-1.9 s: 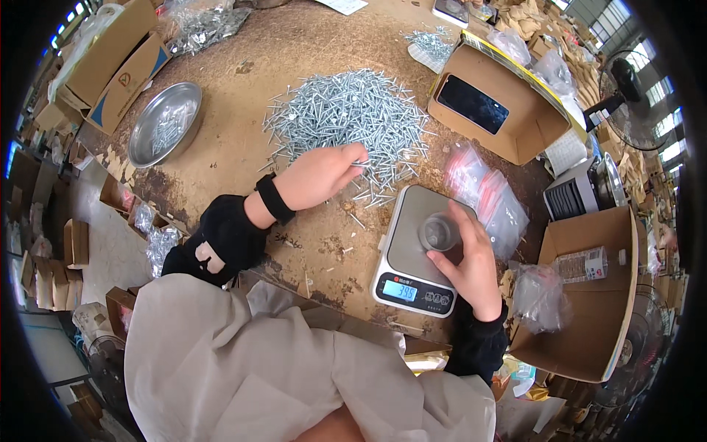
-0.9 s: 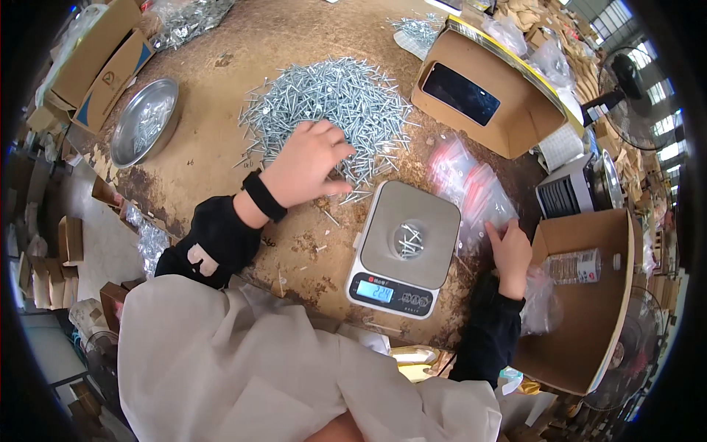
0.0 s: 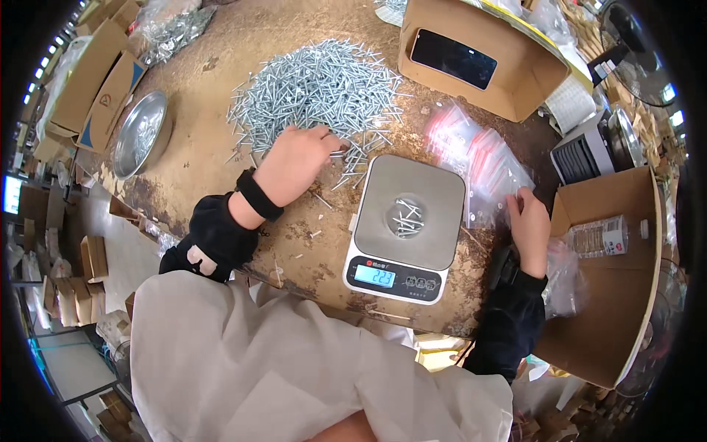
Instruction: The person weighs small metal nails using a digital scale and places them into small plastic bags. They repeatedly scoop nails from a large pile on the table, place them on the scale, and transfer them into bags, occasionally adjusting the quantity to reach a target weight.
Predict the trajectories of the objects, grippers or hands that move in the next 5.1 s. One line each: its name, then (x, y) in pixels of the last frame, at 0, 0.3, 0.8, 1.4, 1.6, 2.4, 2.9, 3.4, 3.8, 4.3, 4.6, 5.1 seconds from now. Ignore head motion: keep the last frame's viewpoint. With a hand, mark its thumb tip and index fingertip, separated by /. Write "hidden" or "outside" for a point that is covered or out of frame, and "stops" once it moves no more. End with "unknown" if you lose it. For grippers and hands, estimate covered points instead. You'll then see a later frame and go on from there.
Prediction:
small clear zip bag: hidden hidden hidden hidden hidden hidden hidden hidden hidden hidden (498, 185) (462, 266)
pinch of silver nails: hidden hidden hidden (343, 155) (403, 208) (404, 217) hidden hidden hidden hidden hidden hidden
left hand: (325, 161)/(333, 150) (323, 159)/(325, 153) (323, 161)/(325, 155) (344, 164)/(353, 160) (396, 211)/(406, 209) (401, 190)/(413, 170) (413, 223)/(430, 199) (411, 248)/(440, 196) (381, 162)/(392, 162) (346, 122)/(352, 131) (350, 130)/(352, 141) (389, 282)/(410, 221)
right hand: (511, 195)/(520, 205) (512, 197)/(521, 207) (510, 196)/(519, 206) (508, 197)/(518, 205) (507, 196)/(516, 204) (506, 195)/(515, 198) (453, 234)/(476, 225) (444, 236)/(462, 238) (464, 222)/(470, 214) (493, 196)/(504, 208) (487, 206)/(499, 213) (446, 272)/(455, 277)

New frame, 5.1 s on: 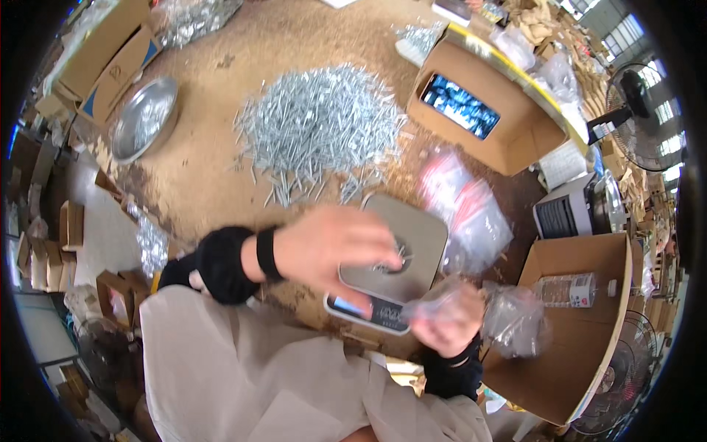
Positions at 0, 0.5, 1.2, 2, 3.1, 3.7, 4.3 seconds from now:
small clear plastic cup: (393, 256) (393, 256) (393, 256) (393, 256) (406, 265) (405, 299) (409, 220)
small clear zip bag: (433, 304) (389, 317) (361, 331) (353, 324) (367, 255) (378, 285) (374, 270)
handful of silver nails: (391, 257) (391, 257) (391, 257) (391, 257) (406, 267) (379, 286) (376, 270)
left hand: (366, 311)/(393, 261) (374, 320)/(368, 306) (370, 342)/(367, 318) (378, 308)/(350, 305) (368, 265)/(381, 245) (383, 314)/(396, 287) (382, 297)/(395, 269)
right hand: (417, 307)/(425, 313) (387, 328)/(379, 324) (371, 333)/(371, 318) (376, 332)/(378, 337) (390, 282)/(424, 215) (391, 319)/(418, 239) (391, 294)/(400, 278)

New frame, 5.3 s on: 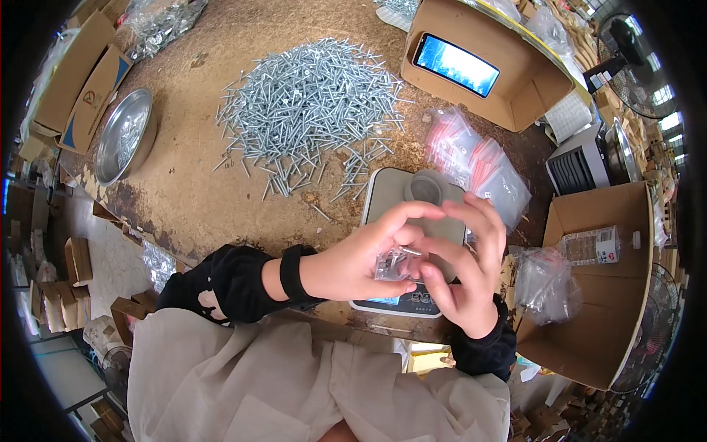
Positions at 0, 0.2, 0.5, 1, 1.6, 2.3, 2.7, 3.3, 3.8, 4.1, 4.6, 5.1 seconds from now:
small clear zip bag: (398, 264) (397, 269) (398, 271) (394, 271) (421, 292) (413, 292) (409, 304) (346, 211) (130, 130) (119, 145) stops
handful of silver nails: (398, 264) (397, 269) (398, 271) (394, 271) hidden hidden hidden (341, 229) (130, 133) (118, 152) hidden hidden
left hand: (413, 286)/(440, 215) (411, 287)/(441, 218) (412, 290)/(443, 220) (407, 294)/(437, 210) (392, 288)/(393, 285) (406, 289)/(391, 287) (398, 301)/(396, 301) (290, 167)/(297, 171) (143, 121)/(140, 113) (277, 85)/(272, 54) (298, 76)/(293, 56) (302, 76)/(296, 63)
right hand: (413, 269)/(424, 250) (413, 267)/(426, 253) (415, 274)/(425, 263) (401, 290)/(414, 278) (411, 293)/(423, 287) (414, 292)/(425, 291) (409, 302)/(415, 301) (439, 277)/(454, 286) (453, 251)/(463, 254) (472, 227)/(482, 213) (456, 230)/(468, 213) (454, 233)/(465, 215)

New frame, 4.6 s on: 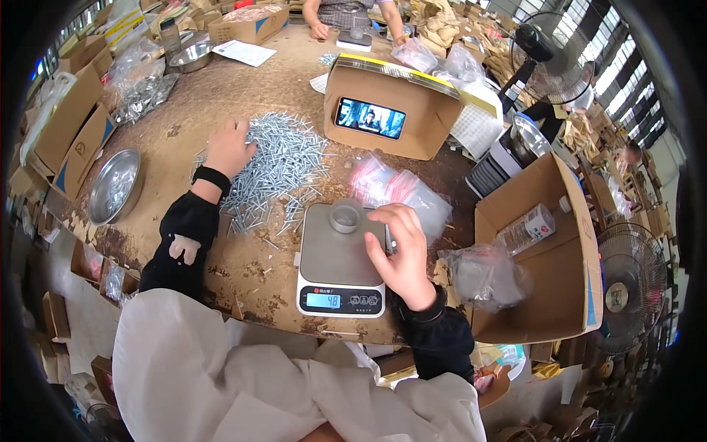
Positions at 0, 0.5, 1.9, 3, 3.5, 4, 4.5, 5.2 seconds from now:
small clear plastic cup: (346, 215) (346, 215) (346, 215) (315, 194) (331, 246) (336, 257) stops
handful of silver nails: hidden hidden (272, 140) (297, 149) (343, 221) (335, 247) (335, 258) (335, 258)
left hand: (250, 145)/(246, 128) (253, 145)/(248, 134) (280, 149)/(277, 140) (315, 160)/(313, 159) (350, 230)/(352, 220) (338, 265)/(344, 249) (323, 234)/(322, 229) (326, 240)/(327, 226)
right hand: (370, 235)/(374, 218) (369, 238)/(372, 221) (348, 257)/(356, 211) (330, 209)/(336, 202) (346, 261)/(358, 244) (363, 266)/(368, 248) (424, 218)/(435, 220) (413, 232)/(426, 223)

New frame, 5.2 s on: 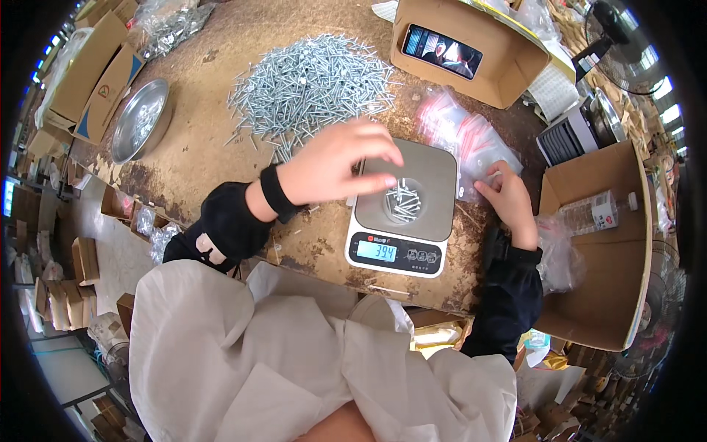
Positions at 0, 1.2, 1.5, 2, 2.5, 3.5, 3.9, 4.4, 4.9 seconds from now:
small clear zip bag: hidden hidden hidden hidden hidden hidden (491, 160) (418, 232) (418, 237)
left hand: (390, 181)/(393, 164) (398, 209)/(398, 194) (400, 212)/(394, 199) (397, 202)/(396, 194) (364, 131)/(355, 122) (401, 179)/(393, 165) (361, 112)/(378, 110) (395, 273)/(379, 236) (385, 246)/(382, 231)
right hand: (478, 185)/(492, 178) (473, 184)/(484, 176) (474, 184)/(485, 176) (473, 186)/(483, 176) (477, 178)/(488, 168) (482, 179)/(489, 167) (486, 178)/(491, 170) (415, 243)/(414, 231) (412, 256)/(415, 246)

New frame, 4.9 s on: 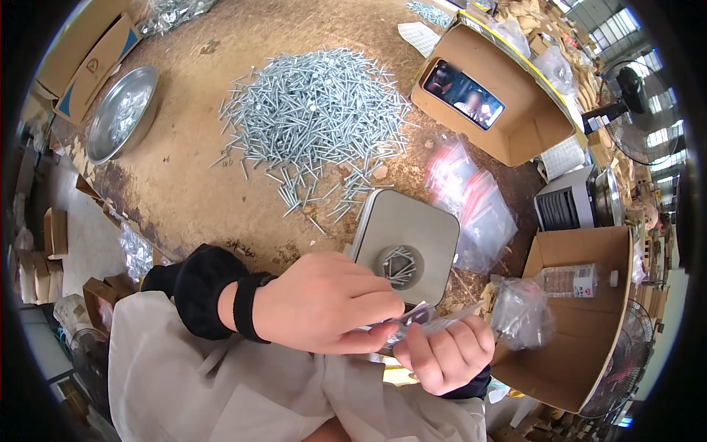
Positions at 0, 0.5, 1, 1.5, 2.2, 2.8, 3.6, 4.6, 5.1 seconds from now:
small clear plastic cup: (399, 266) (399, 266) (399, 266) (399, 266) (399, 266) (399, 266) (425, 324) (429, 269) (443, 264)
small clear zip bag: (420, 322) (417, 335) (403, 346) (388, 352) (374, 340) (373, 241) (398, 294) (393, 281) (392, 318)
handful of silver nails: (398, 266) (398, 266) (398, 266) (398, 266) (398, 266) (398, 266) (420, 314) (394, 277) hidden
left hand: (385, 326)/(386, 315) (387, 359)/(384, 342) (388, 364)/(378, 363) (374, 357)/(385, 336) (372, 317)/(373, 302) (390, 258)/(403, 237) (399, 321)/(420, 290) (404, 304)/(448, 249) (403, 330)/(437, 310)
right hand: (410, 336)/(414, 328) (390, 346)/(395, 334) (396, 353)/(393, 360) (392, 343)/(392, 354) (388, 345)/(395, 349) (409, 298)/(445, 223) (407, 333)/(435, 262) (423, 280)/(447, 232) (416, 329)/(424, 324)

